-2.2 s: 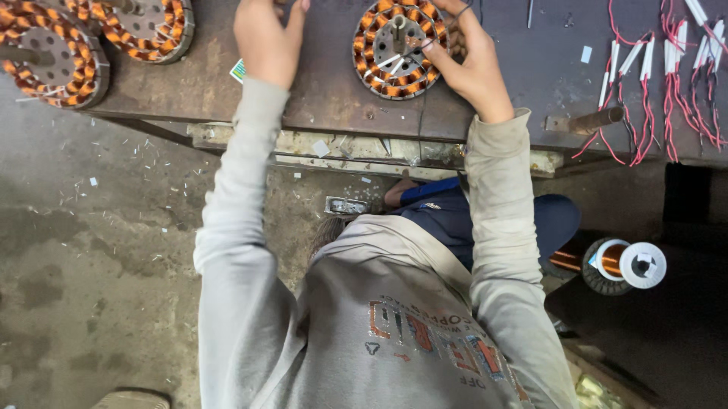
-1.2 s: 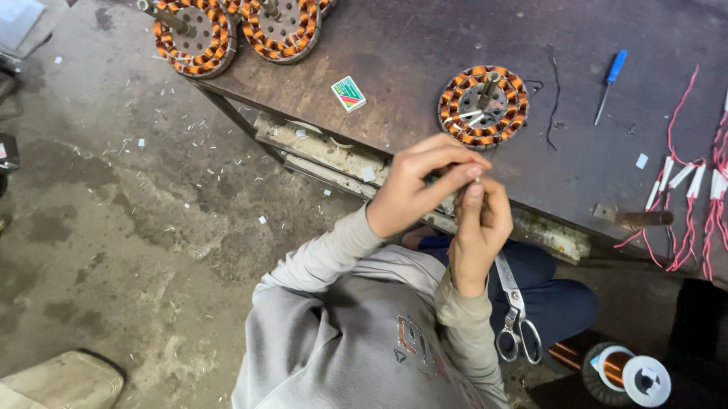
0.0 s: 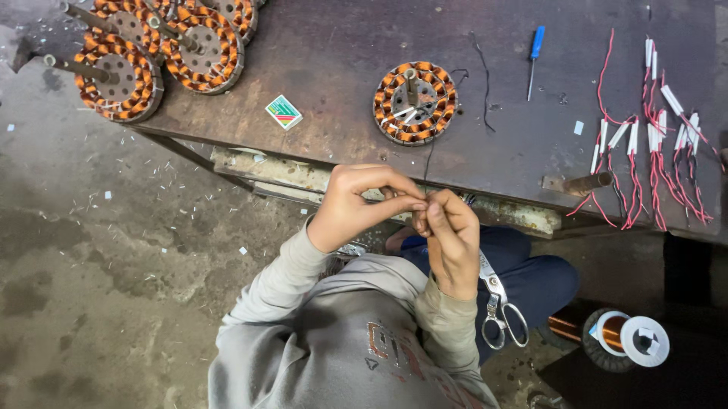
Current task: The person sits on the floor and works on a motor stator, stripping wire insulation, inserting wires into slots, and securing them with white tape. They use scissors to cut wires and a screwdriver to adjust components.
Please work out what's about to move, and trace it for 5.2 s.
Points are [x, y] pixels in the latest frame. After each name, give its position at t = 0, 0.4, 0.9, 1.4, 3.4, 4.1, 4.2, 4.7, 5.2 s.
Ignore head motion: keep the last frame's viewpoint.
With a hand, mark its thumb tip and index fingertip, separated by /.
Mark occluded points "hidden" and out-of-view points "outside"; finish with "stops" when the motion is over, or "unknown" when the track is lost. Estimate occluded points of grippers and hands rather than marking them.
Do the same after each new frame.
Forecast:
red wire with white sleeve: [430, 216] [422, 241] [428, 206] [425, 199] [451, 364] [430, 365] [432, 368] [455, 374] [462, 220]
left hand: [416, 203]/[417, 192] [419, 205]/[417, 196] [423, 203]/[413, 191] [423, 189]/[410, 186] [405, 132]/[400, 129] [404, 137]/[399, 134] [405, 140]/[401, 137] [411, 143]/[409, 136] [402, 146]/[400, 136]
right hand: [437, 204]/[426, 214] [435, 204]/[423, 218] [428, 209]/[421, 209] [424, 205]/[425, 205] outside outside outside outside [494, 209]/[482, 214]

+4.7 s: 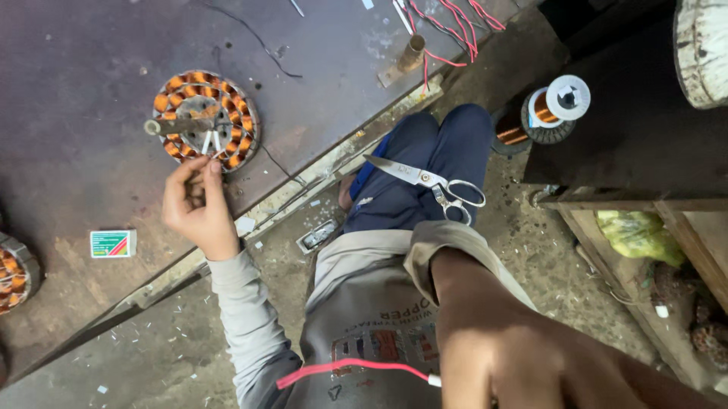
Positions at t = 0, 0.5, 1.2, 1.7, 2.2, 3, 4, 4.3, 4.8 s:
red wire with white sleeve: [378, 365] [287, 212] [216, 168] [225, 160] [232, 162] [220, 164] [216, 172] stops
left hand: [210, 162]/[202, 159] [210, 171]/[199, 166] [210, 175]/[201, 174] [216, 179]/[206, 169] [222, 170]/[214, 165] [209, 163]/[209, 157] [201, 168]/[192, 167] [218, 183]/[209, 179] [206, 173]/[196, 173]
right hand: outside [297, 175]/[296, 187] [216, 168]/[223, 167] [225, 161]/[233, 159] [236, 168]/[234, 158] [233, 163]/[224, 158] [227, 171]/[219, 165] [225, 172]/[217, 164] [226, 173]/[221, 167]

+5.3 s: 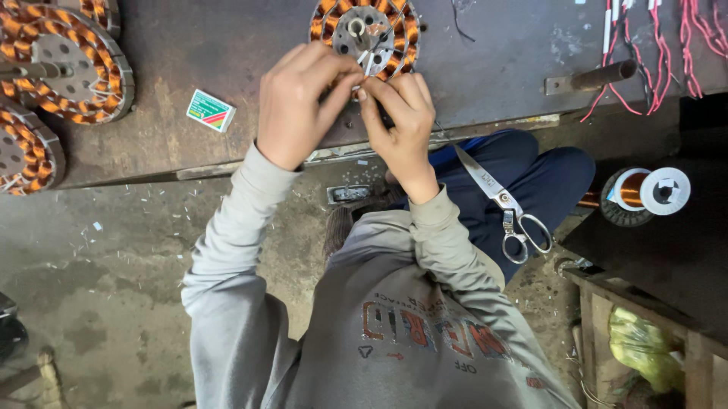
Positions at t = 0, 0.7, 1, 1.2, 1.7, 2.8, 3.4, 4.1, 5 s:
red wire with white sleeve: [358, 90] [362, 86] [362, 90] [365, 87] [365, 83] [361, 87] [379, 83] [424, 113] [415, 109]
large steel scissors: [506, 201] [506, 201] [506, 201] [506, 201] [506, 201] [506, 201] [506, 201] [504, 210] [508, 222]
left hand: [354, 82]/[348, 74] [354, 78]/[350, 71] [356, 108]/[354, 97] [358, 91]/[350, 84] [354, 86]/[346, 80] [352, 85]/[345, 79] [372, 91]/[361, 84] [359, 89]/[357, 79] [353, 82]/[349, 73]
right hand: [366, 91]/[368, 82] [367, 90]/[370, 80] [368, 91]/[370, 81] [369, 94]/[371, 79] [368, 95]/[370, 81] [368, 93]/[368, 82] [378, 90]/[384, 79] [507, 247]/[528, 224] [543, 263]/[541, 236]

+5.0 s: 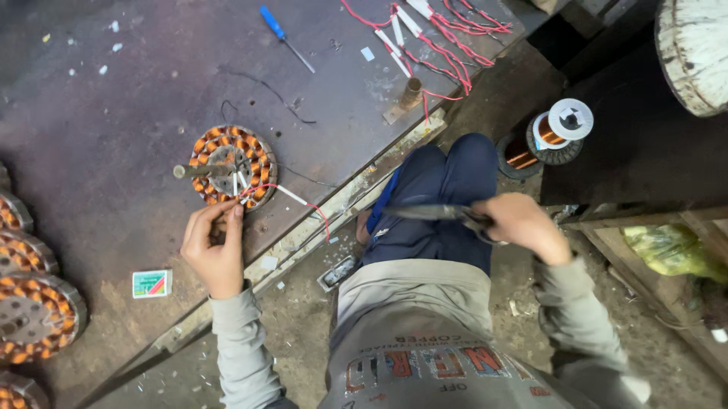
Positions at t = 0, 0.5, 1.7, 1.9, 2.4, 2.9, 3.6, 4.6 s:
red wire with white sleeve: [291, 195] [277, 195] [282, 198] [282, 199] [282, 200] [285, 199] [287, 201] [280, 208]
large steel scissors: [458, 214] [358, 275] [329, 246] [328, 245] [328, 246] [327, 247] [331, 251] hidden
left hand: [237, 206]/[230, 201] [224, 210]/[217, 207] [233, 220]/[228, 216] [234, 221]/[229, 216] [234, 221]/[228, 217] [235, 220]/[230, 215] [219, 220]/[214, 213] [230, 211]/[227, 211]
right hand: [490, 233]/[475, 214] [359, 306]/[362, 288] [334, 280]/[356, 266] [334, 279]/[357, 265] [334, 278]/[357, 265] [333, 277]/[357, 263] [349, 277]/[372, 264] [259, 216]/[258, 201]

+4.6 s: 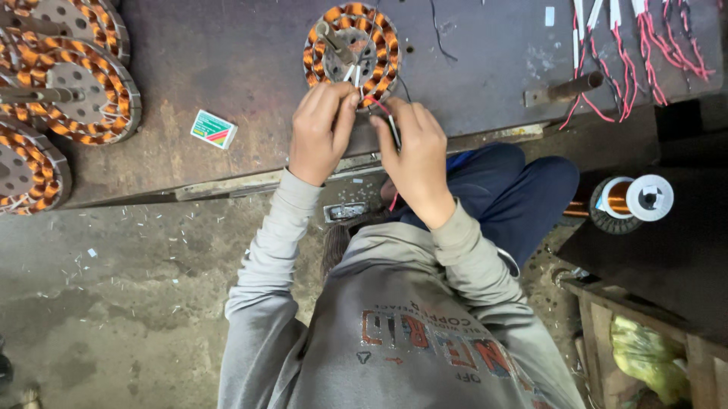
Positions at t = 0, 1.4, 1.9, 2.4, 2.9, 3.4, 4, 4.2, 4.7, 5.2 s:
red wire with white sleeve: [391, 125] [397, 102] [389, 104] [388, 101] [398, 111] [378, 109] [396, 109] [391, 112] [381, 112] [382, 112]
left hand: [353, 97]/[349, 95] [356, 114]/[369, 99] [356, 113]/[369, 103] [363, 110]/[368, 102] stops
right hand: [377, 120]/[388, 104] [398, 102]/[395, 94] [397, 100]/[392, 91] [397, 98]/[391, 89] [389, 115]/[392, 104] [373, 109]/[380, 102] [386, 113]/[396, 102] [382, 108]/[399, 108] [383, 111]/[403, 114] [382, 110]/[399, 115]

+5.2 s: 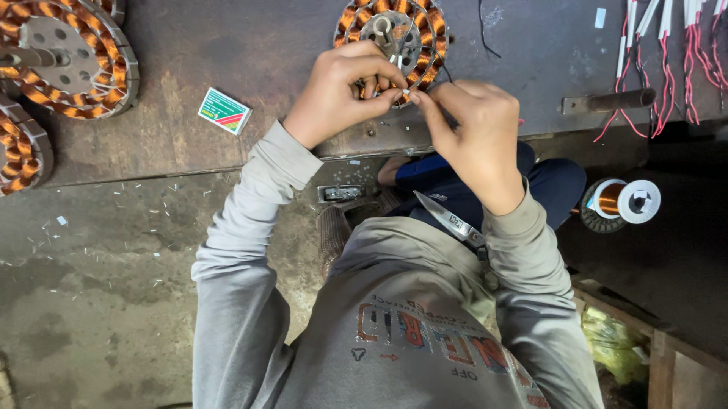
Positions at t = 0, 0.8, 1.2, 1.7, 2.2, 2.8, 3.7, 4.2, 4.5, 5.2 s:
copper-wound motor stator: [391, 42] [391, 42] [391, 42] [391, 42] [391, 42] [391, 42] [420, 41] [410, 35] [409, 36] [389, 45]
red wire with white sleeve: [411, 94] [419, 115] [419, 115] [413, 115] [408, 113] [425, 106] [400, 94] [413, 104] [430, 76] [412, 76]
left hand: [393, 94]/[398, 81] [392, 98]/[405, 76] [393, 99]/[406, 77] [391, 97]/[409, 68] [388, 99]/[406, 69] [400, 75]/[410, 53] [395, 49]/[401, 43] [397, 71]/[392, 60] [401, 117]/[410, 93] [388, 117]/[384, 93]
right hand: [417, 95]/[436, 104] [454, 130]/[450, 108] [448, 123]/[451, 110] [426, 136]/[427, 123] [400, 153]/[410, 135] [422, 121]/[429, 107] [425, 86]/[431, 57] [423, 76]/[429, 67] [457, 43]/[454, 47] [453, 50]/[456, 58]

